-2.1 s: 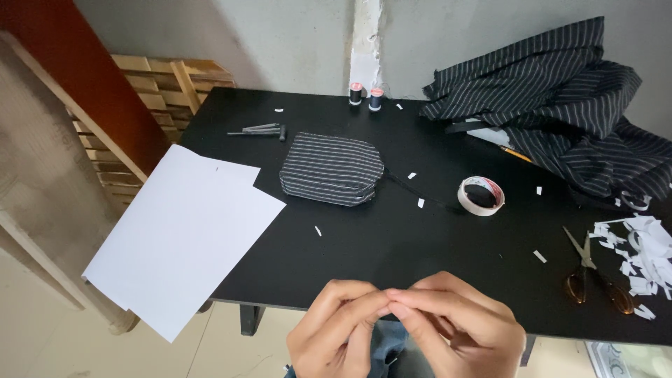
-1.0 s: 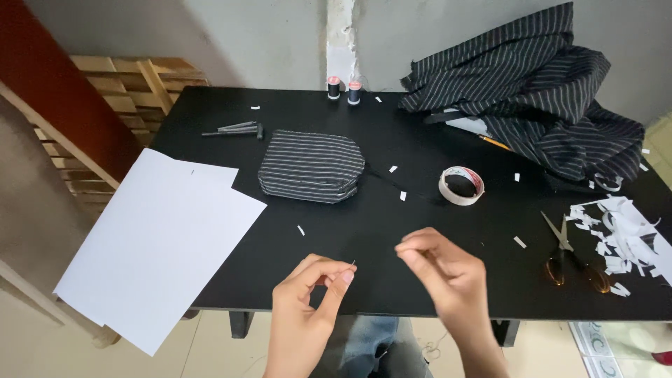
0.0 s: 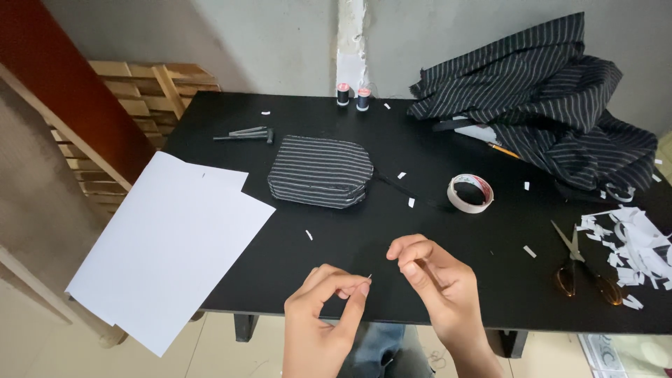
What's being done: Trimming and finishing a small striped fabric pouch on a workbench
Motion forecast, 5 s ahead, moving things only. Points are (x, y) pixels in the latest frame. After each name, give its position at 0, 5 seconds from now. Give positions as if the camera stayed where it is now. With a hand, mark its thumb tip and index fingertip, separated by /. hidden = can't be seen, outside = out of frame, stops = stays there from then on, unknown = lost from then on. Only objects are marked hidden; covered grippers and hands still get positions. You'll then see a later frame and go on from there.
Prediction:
left hand: (365, 286)/(373, 289) (94, 313)/(112, 314)
right hand: (408, 261)/(399, 275) (397, 230)/(402, 232)

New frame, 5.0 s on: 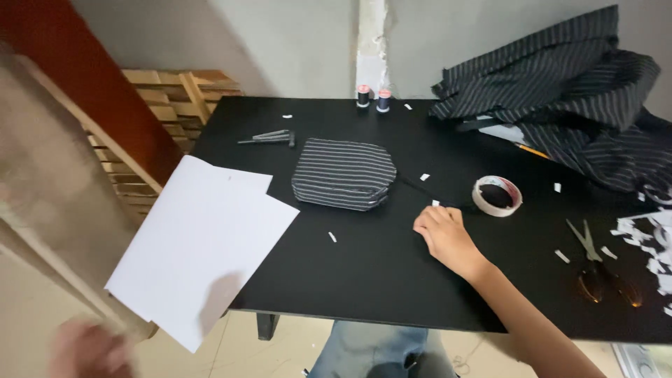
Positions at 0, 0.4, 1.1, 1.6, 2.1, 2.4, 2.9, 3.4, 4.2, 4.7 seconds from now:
sewing needle: hidden (280, 202) (312, 177) stops
length of black thread: hidden hidden (427, 82) (413, 92) (424, 96) (415, 99) (391, 96) (394, 95) (453, 109) (430, 100)
left hand: (129, 305)/(144, 307) (287, 210)/(288, 209) (406, 79)/(388, 106) (405, 83)/(382, 107) (420, 88)/(396, 112) (405, 88)/(380, 110) (379, 85)/(359, 106) (379, 86)/(359, 106) (443, 117)/(441, 144) (422, 100)/(421, 129)
right hand: (416, 229)/(422, 231) (435, 170)/(434, 181) (462, 85)/(446, 89) (421, 109)/(424, 97) (433, 102)/(431, 99) (433, 104)/(428, 106) (430, 104)/(418, 100) (426, 109)/(415, 97) (466, 85)/(459, 83) (430, 97)/(442, 109)

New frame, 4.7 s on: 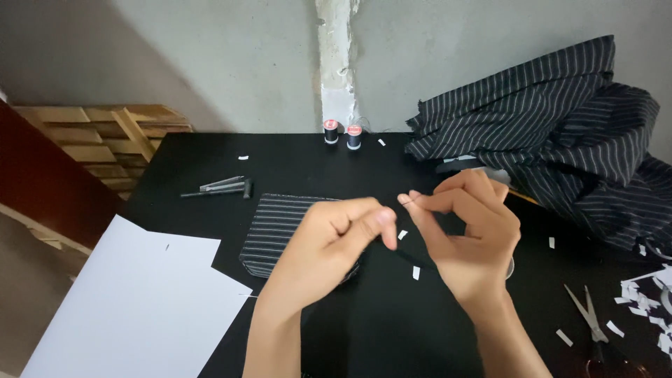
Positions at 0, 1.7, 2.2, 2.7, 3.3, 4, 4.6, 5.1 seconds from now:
length of black thread: (401, 206) hidden hidden hidden hidden (411, 234) hidden hidden
left hand: (390, 213)/(391, 252) (245, 208)/(238, 244) (174, 272)/(148, 307) (63, 255)/(54, 279) (151, 184)/(154, 218) (375, 264)/(418, 241) (466, 236)/(459, 191) (177, 207)/(187, 251)

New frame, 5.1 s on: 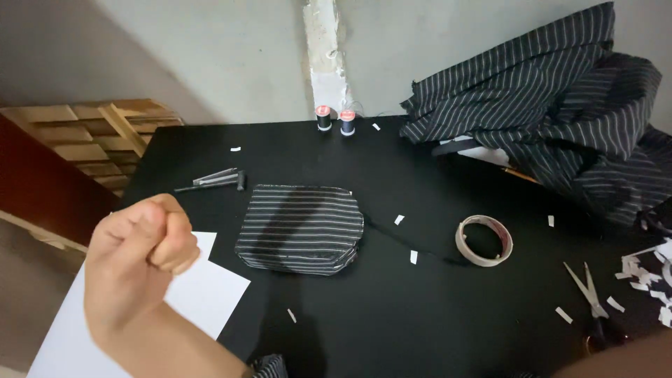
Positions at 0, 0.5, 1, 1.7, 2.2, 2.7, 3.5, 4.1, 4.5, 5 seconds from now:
small striped fabric pouch: (300, 229) (300, 229) (303, 225) (351, 303) (289, 301) outside outside outside outside outside
left hand: (162, 207)/(177, 251) (255, 190)/(224, 201) (256, 195)/(254, 202) (369, 255)/(367, 224) outside/(383, 299) (207, 348)/(229, 306) outside outside outside outside

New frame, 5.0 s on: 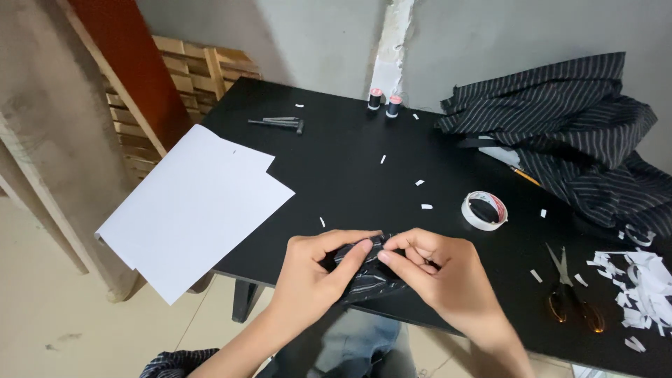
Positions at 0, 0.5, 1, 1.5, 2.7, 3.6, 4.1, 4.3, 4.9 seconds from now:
small striped fabric pouch: (370, 273) (374, 280) (370, 285) (376, 289) (358, 284) (354, 253) (291, 239) (298, 240) (316, 248)
sewing needle: (379, 251) (382, 253) (371, 254) (390, 275) (383, 264) hidden hidden hidden hidden
left hand: (369, 245)/(380, 239) (377, 257)/(386, 244) (359, 256)/(374, 248) (360, 267)/(371, 255) (347, 269)/(367, 258) (344, 263)/(347, 254) (258, 230)/(261, 227) (255, 232)/(259, 229) (284, 253)/(285, 251)
right hand: (385, 256)/(387, 261) (391, 261)/(392, 265) (375, 258)/(379, 266) (394, 282)/(385, 285) (385, 268)/(393, 286) (370, 252)/(395, 270) (429, 232)/(425, 227) (361, 291)/(370, 270) (405, 232)/(404, 221)

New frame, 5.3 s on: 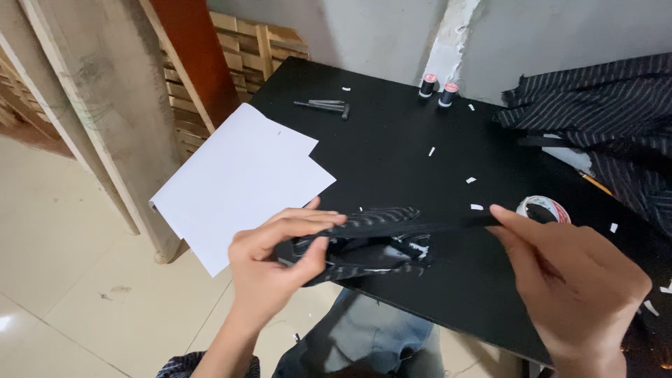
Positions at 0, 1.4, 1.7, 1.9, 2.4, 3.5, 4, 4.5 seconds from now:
small striped fabric pouch: (370, 244) (423, 217) (449, 214) (440, 219) (433, 220) (428, 213) (456, 225) (494, 166)
left hand: (328, 237)/(331, 233) (401, 231)/(401, 224) (429, 234)/(432, 221) (427, 235)/(433, 223) (427, 238)/(433, 235) (440, 237)/(442, 239) (446, 268)/(439, 225) (431, 260)/(421, 216)
right hand: (496, 226)/(498, 213) (463, 258)/(461, 243) (436, 245)/(426, 242) (438, 235)/(431, 239) (442, 236)/(444, 250) (449, 230)/(446, 238) (509, 194)/(543, 213) (529, 124)/(567, 126)

